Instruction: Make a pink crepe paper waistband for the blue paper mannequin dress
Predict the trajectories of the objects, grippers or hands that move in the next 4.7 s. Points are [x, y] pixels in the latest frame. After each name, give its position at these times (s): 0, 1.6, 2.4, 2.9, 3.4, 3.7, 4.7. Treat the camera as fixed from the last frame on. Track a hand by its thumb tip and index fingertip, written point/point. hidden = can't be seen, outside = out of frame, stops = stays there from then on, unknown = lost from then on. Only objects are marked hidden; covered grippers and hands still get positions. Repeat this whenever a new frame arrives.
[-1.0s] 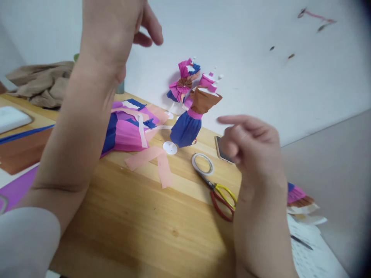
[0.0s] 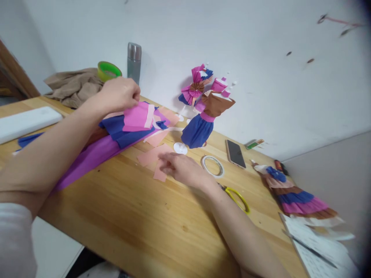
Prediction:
pink crepe paper piece: [138, 117] [138, 144] [101, 125] [114, 135] [124, 142] [121, 134] hidden
purple crepe paper sheet: [93, 158] [92, 164] [97, 146] [98, 154] [99, 165] [99, 165] [100, 150]
blue crepe paper sheet: [119, 131] [113, 122] hidden hidden [119, 132] [115, 121] [97, 115]
brown crepe paper sheet: [96, 137] [96, 137] [96, 137] [96, 137] [84, 146] [81, 151] hidden
wide peach paper strip: hidden [129, 113] [129, 113] [129, 113] [125, 106] [130, 91] [137, 94]
thin whitish paper strip: [150, 116] [149, 160] stops
small blue paper scrap: [162, 124] [162, 133] stops
left hand: [136, 103]/[135, 105] [141, 145]/[135, 142] [125, 117]/[128, 119] unknown
right hand: [166, 170]/[157, 158] [155, 173]/[147, 165] [158, 172]/[149, 167] stops

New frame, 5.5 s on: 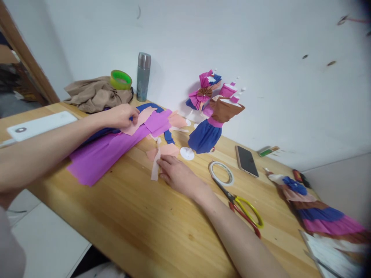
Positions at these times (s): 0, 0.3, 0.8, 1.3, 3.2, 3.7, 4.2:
pink crepe paper piece: hidden hidden [115, 120] [123, 97] [195, 187] stops
purple crepe paper sheet: [113, 149] [113, 149] [113, 149] [113, 149] [113, 149] [114, 148] [121, 144]
blue crepe paper sheet: [99, 134] [99, 134] [99, 134] [99, 134] [99, 134] [128, 122] [123, 118]
wide peach paper strip: [139, 120] [146, 122] [157, 125] stops
thin whitish paper strip: [156, 161] [156, 161] [156, 161] [156, 161] [136, 161] [144, 154] [144, 154]
right hand: [161, 173]/[156, 168] [162, 174]/[156, 167] [161, 173]/[156, 166] [161, 174]/[154, 165] [194, 186]/[194, 188] [193, 188]/[195, 194] [192, 188]/[195, 193]

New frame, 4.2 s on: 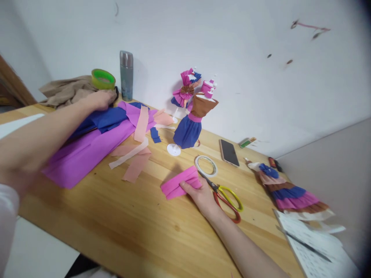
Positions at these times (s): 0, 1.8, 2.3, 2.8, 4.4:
pink crepe paper piece: [181, 183] [188, 174] [187, 174] [179, 178] [167, 202]
white tape roll: [205, 166] [205, 166] [205, 166] [205, 166] [194, 171]
right hand: [176, 182]/[181, 187] [199, 169]/[198, 168] [202, 168]/[201, 176] [194, 179]/[187, 178] [203, 181]/[202, 182]

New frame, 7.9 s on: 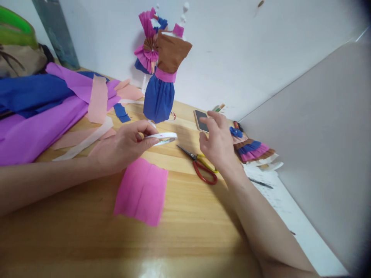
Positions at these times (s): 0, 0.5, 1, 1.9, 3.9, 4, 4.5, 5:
pink crepe paper piece: [141, 192] [142, 195] [146, 193] [166, 160] [172, 171] [166, 180] [159, 191] [159, 205]
white tape roll: hidden [166, 139] [161, 138] [157, 134] [154, 140] stops
right hand: [201, 132]/[197, 129] [161, 173]/[168, 176] [166, 177]/[172, 180] [179, 148]/[185, 148] [193, 155]/[198, 157] [191, 159]/[196, 162] [168, 167]/[168, 163] [148, 181]/[147, 185]

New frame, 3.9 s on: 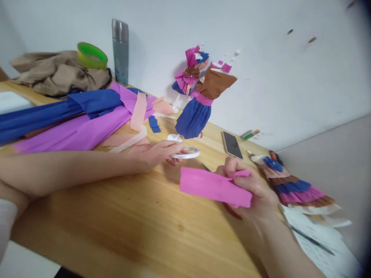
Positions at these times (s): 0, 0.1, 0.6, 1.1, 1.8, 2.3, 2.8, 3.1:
pink crepe paper piece: [216, 187] [211, 194] [186, 205] [183, 219] [197, 201] [200, 198] [195, 198] [193, 198]
white tape roll: [185, 153] [184, 153] [182, 151] [184, 153] [190, 163] stops
left hand: [181, 151]/[187, 158] [181, 151]/[188, 157] [182, 145]/[186, 155] [174, 160]/[182, 159] [187, 159]/[182, 169] [183, 164]/[183, 162] [188, 168]/[186, 170] [194, 171]/[191, 180]
right hand: [229, 177]/[232, 180] [228, 181]/[230, 185] [193, 182]/[193, 178] [172, 192]/[170, 195] [199, 181]/[203, 190] [198, 180]/[204, 191] [194, 178]/[199, 189] [194, 177]/[198, 190]

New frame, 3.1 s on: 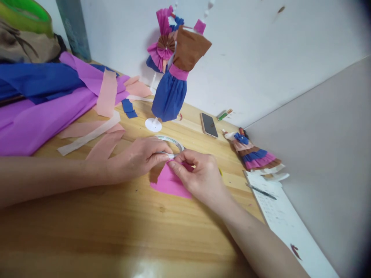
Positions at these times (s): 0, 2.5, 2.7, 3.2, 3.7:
pink crepe paper piece: [172, 181] [163, 186] stops
white tape roll: [168, 147] [161, 142] stops
left hand: [170, 155]/[168, 164] [158, 151]/[155, 163] [157, 151]/[154, 162] [159, 152]/[154, 163] [161, 151]/[157, 163]
right hand: [171, 161]/[176, 172] [169, 161]/[168, 167] [173, 159]/[172, 165] [172, 158]/[171, 164] [169, 160]/[167, 167]

